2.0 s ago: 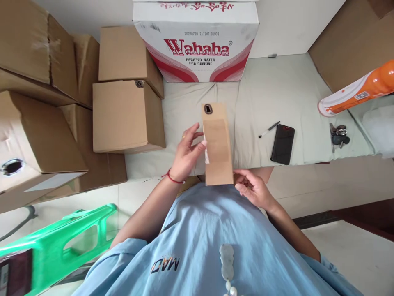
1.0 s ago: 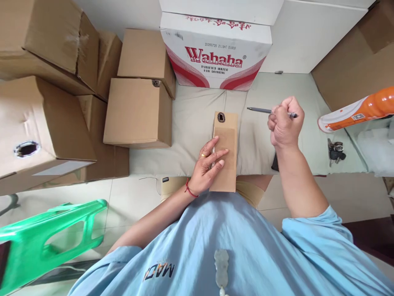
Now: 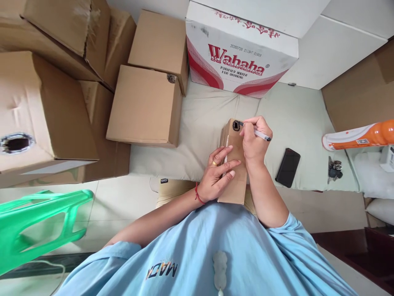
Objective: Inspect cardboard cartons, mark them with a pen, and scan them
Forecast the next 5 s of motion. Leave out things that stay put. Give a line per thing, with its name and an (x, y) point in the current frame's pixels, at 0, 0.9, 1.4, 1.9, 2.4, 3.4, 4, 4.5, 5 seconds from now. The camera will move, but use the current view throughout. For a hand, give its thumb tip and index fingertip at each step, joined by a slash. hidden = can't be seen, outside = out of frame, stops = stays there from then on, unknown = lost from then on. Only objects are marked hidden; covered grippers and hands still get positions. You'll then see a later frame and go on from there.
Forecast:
pen with black grip: (255, 132) (253, 137) (253, 134) (256, 137) (251, 142) (264, 158) (270, 165) stops
black smartphone: (288, 167) (288, 167) (288, 167) (288, 167) (288, 167) (288, 167) (289, 165) (285, 169) (268, 161)
right hand: (247, 122)/(244, 127) (248, 124)/(245, 134) (249, 124)/(245, 126) (253, 124)/(250, 132) (247, 128)/(245, 135) (260, 150)/(259, 146) (277, 166)/(296, 167) (274, 170)/(292, 171) (255, 166)/(272, 158)

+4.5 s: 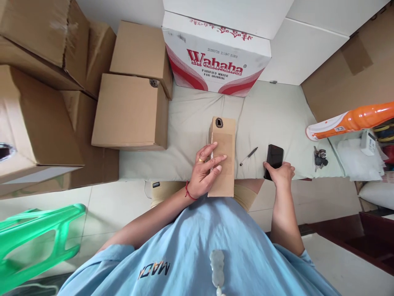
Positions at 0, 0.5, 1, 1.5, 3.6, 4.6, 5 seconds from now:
small narrow taped carton: (222, 156) (220, 156) (218, 174) (221, 155) (290, 105) stops
black smartphone: (273, 161) (251, 154) (223, 143) (267, 155) (268, 162) stops
medium carton with dark corner mark: (130, 112) (130, 112) (130, 112) (130, 112) (130, 112) (131, 114) (156, 123)
left hand: (219, 166)/(225, 158) (219, 167)/(226, 158) (219, 167)/(227, 157) (218, 166)/(225, 157) (165, 161)/(131, 147) (135, 134)/(83, 121) (116, 132)/(131, 140)
right hand: (264, 163)/(281, 163) (242, 161)/(258, 151) (212, 155)/(233, 140) (255, 160)/(273, 154) (281, 151)/(289, 147) (256, 167)/(253, 168) (252, 166)/(250, 168)

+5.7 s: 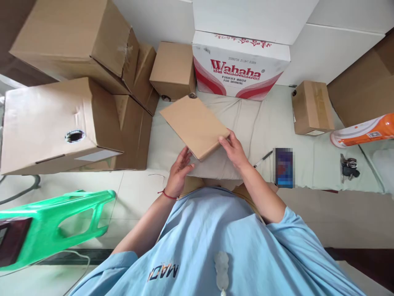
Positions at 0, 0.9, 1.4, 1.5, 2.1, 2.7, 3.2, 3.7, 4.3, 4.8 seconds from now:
medium carton with dark corner mark: (195, 127) (237, 146) (228, 148) (226, 148) (235, 151) (245, 146) (237, 152) (242, 154) (250, 161) (240, 153)
left hand: (195, 165)/(189, 146) (207, 176)/(214, 158) (201, 168)/(202, 151) (204, 163)/(197, 149) (207, 162)/(202, 155) (213, 167)/(203, 155) (209, 168)/(203, 157) (205, 167)/(204, 161) (191, 165)/(199, 160) (200, 165)/(198, 153)
right hand: (220, 137)/(219, 127) (264, 167)/(258, 161) (256, 168)/(251, 163) (255, 168)/(249, 163) (264, 177)/(263, 161) (275, 185)/(277, 170) (269, 197)/(274, 182) (266, 186)/(277, 174) (277, 176)/(279, 167) (273, 177)/(268, 163)

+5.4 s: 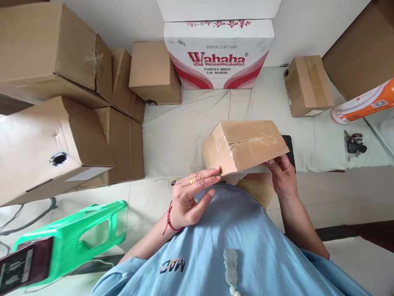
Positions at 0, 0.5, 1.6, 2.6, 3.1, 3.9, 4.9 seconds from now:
pen with black grip: (266, 142) (266, 142) (266, 142) hidden hidden hidden (210, 119)
medium carton with dark corner mark: (244, 147) (230, 145) (223, 153) (241, 151) (235, 155) (228, 161) (224, 162)
left hand: (216, 192)/(219, 180) (196, 167)/(195, 160) (187, 162)/(187, 168) (189, 185)/(208, 174) (191, 182)/(194, 157) (215, 163)/(220, 154) (217, 162)/(222, 147)
right hand: (268, 160)/(270, 150) (258, 166)/(260, 152) (258, 176)/(254, 163) (270, 164)/(278, 143) (268, 170)/(273, 150) (266, 147)/(260, 147) (202, 118)/(206, 122)

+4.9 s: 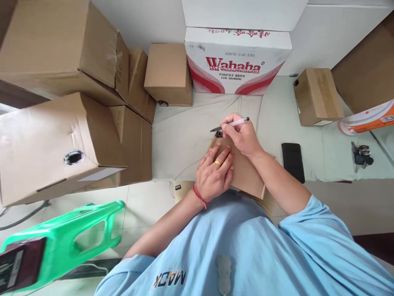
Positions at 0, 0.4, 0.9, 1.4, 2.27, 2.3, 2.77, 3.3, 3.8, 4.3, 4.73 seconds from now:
pen with black grip: (230, 124) (239, 126) (240, 126) (245, 123) (237, 125) (237, 125) (239, 125) (244, 124) (242, 127) (294, 127) (266, 145)
left hand: (230, 167)/(236, 152) (230, 165)/(234, 147) (231, 164)/(233, 147) (230, 164)/(232, 148) (230, 164)/(231, 148) (230, 164)/(232, 148) (230, 165)/(233, 147) (230, 165)/(233, 148) (230, 165)/(233, 147) (230, 163)/(233, 148) (224, 164)/(228, 155)
right hand: (222, 122)/(224, 126) (229, 124)/(229, 131) (232, 124)/(231, 132) (237, 118)/(237, 129) (228, 124)/(228, 130) (228, 124)/(228, 130) (228, 122)/(228, 129) (235, 119)/(236, 129) (228, 127)/(229, 134) (288, 126)/(281, 123) (266, 154)/(262, 141)

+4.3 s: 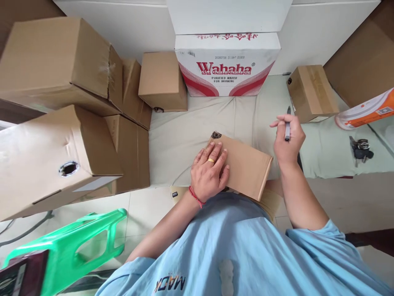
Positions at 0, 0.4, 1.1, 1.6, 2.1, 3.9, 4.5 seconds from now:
pen with black grip: (288, 126) (262, 145) (266, 151) stops
medium carton with dark corner mark: (236, 166) (237, 167) (227, 169) (281, 128) (293, 99) (287, 90) (287, 90)
large carton with hole and white label: (58, 162) (58, 162) (58, 162) (58, 162) (58, 162) hidden (131, 145)
left hand: (226, 166)/(228, 150) (220, 167)/(224, 158) (208, 173)/(204, 165) (211, 163)/(209, 163) (215, 168)/(216, 169) unknown
right hand: (281, 125)/(275, 122) (263, 154)/(259, 141) (254, 177)/(250, 162) (309, 151)/(304, 147) (306, 110)/(309, 112) (290, 160)/(291, 160) (269, 159)/(269, 160)

